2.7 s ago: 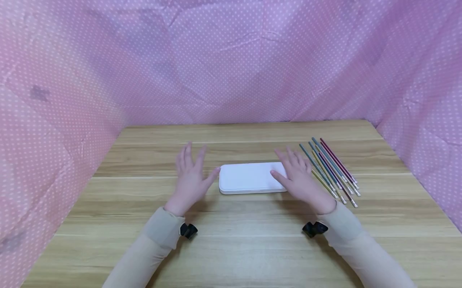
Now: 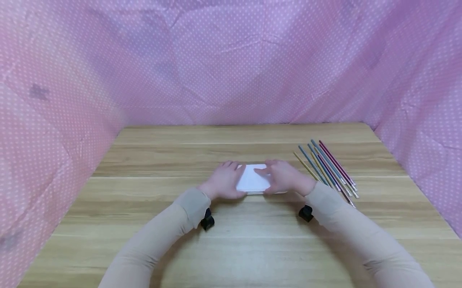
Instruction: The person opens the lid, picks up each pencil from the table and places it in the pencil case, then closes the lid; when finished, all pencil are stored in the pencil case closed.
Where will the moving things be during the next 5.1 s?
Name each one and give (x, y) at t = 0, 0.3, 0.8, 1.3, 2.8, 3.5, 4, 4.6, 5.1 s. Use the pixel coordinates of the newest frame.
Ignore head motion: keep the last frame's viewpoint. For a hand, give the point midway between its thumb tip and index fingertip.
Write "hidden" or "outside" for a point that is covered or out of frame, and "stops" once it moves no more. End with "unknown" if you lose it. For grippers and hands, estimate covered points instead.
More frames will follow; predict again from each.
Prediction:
white plastic pencil case: (253, 179) (253, 179) (254, 178) (253, 178) (252, 177) (253, 172) (256, 167) stops
left hand: (244, 179) (245, 179) (245, 180) (245, 180) (225, 171) (223, 169) (226, 183) stops
right hand: (258, 182) (258, 182) (258, 184) (257, 184) (258, 172) (262, 154) (267, 142) (279, 136) (278, 135)

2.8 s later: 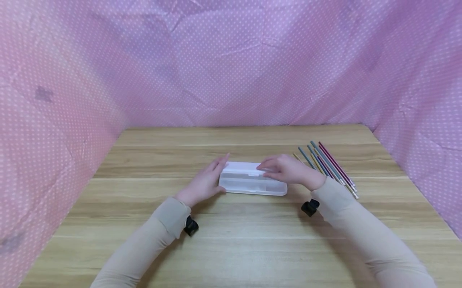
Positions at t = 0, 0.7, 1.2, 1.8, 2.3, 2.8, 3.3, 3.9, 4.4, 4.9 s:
white plastic pencil case: (253, 178) (254, 174) (256, 169) (257, 166) stops
left hand: (226, 173) (224, 171) (227, 185) (227, 184) (227, 184) (228, 185) (228, 181) (227, 178) stops
right hand: (259, 174) (263, 156) (268, 144) (279, 137) (279, 137) (279, 140) (282, 139) (293, 144) (316, 144) (339, 145)

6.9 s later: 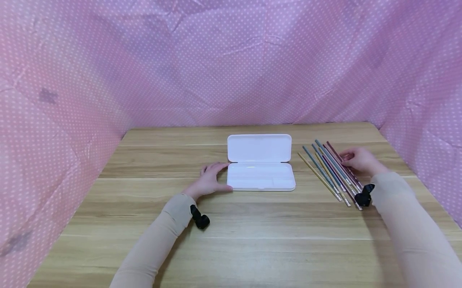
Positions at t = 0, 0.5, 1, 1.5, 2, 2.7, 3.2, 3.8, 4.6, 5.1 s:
red pencil: (344, 164) (349, 164) (345, 158) (332, 156) (315, 153) (289, 156) (268, 160) (259, 170) (261, 176) (261, 176)
right hand: (342, 161) (347, 160) (342, 152) (327, 149) (312, 149) (286, 154) (264, 159) (255, 171) (255, 175) (256, 170)

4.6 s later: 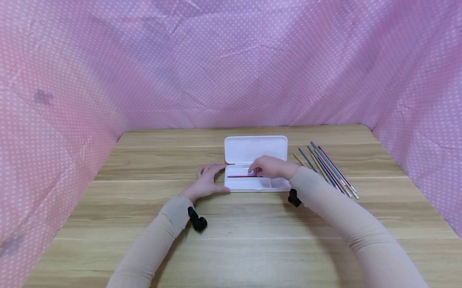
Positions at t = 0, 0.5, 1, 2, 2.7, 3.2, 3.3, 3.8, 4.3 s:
right hand: (251, 175) (252, 170) (258, 163) (288, 160) (308, 155) (328, 154) (331, 155) (338, 161) (336, 161)

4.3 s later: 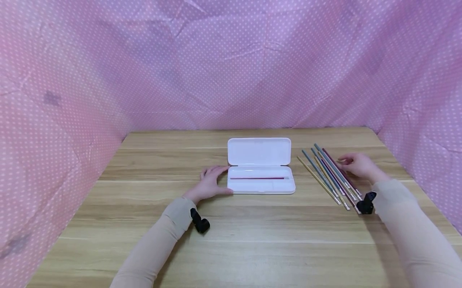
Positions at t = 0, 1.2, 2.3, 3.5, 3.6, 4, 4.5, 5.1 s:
red pencil: (342, 171) (348, 171) (335, 160) (283, 158) (278, 158) (268, 169) (260, 173) (259, 178)
right hand: (340, 165) (344, 167) (331, 157) (280, 157) (274, 158) (262, 168) (254, 174) (254, 177)

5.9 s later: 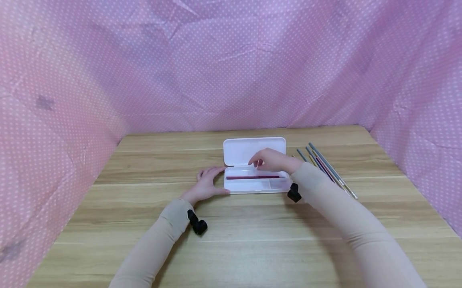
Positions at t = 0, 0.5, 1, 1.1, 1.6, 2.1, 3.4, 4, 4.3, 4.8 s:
right hand: (252, 167) (264, 163) (281, 162) (285, 162) (303, 159) (321, 156) (337, 167) (339, 166) (340, 164) (332, 160)

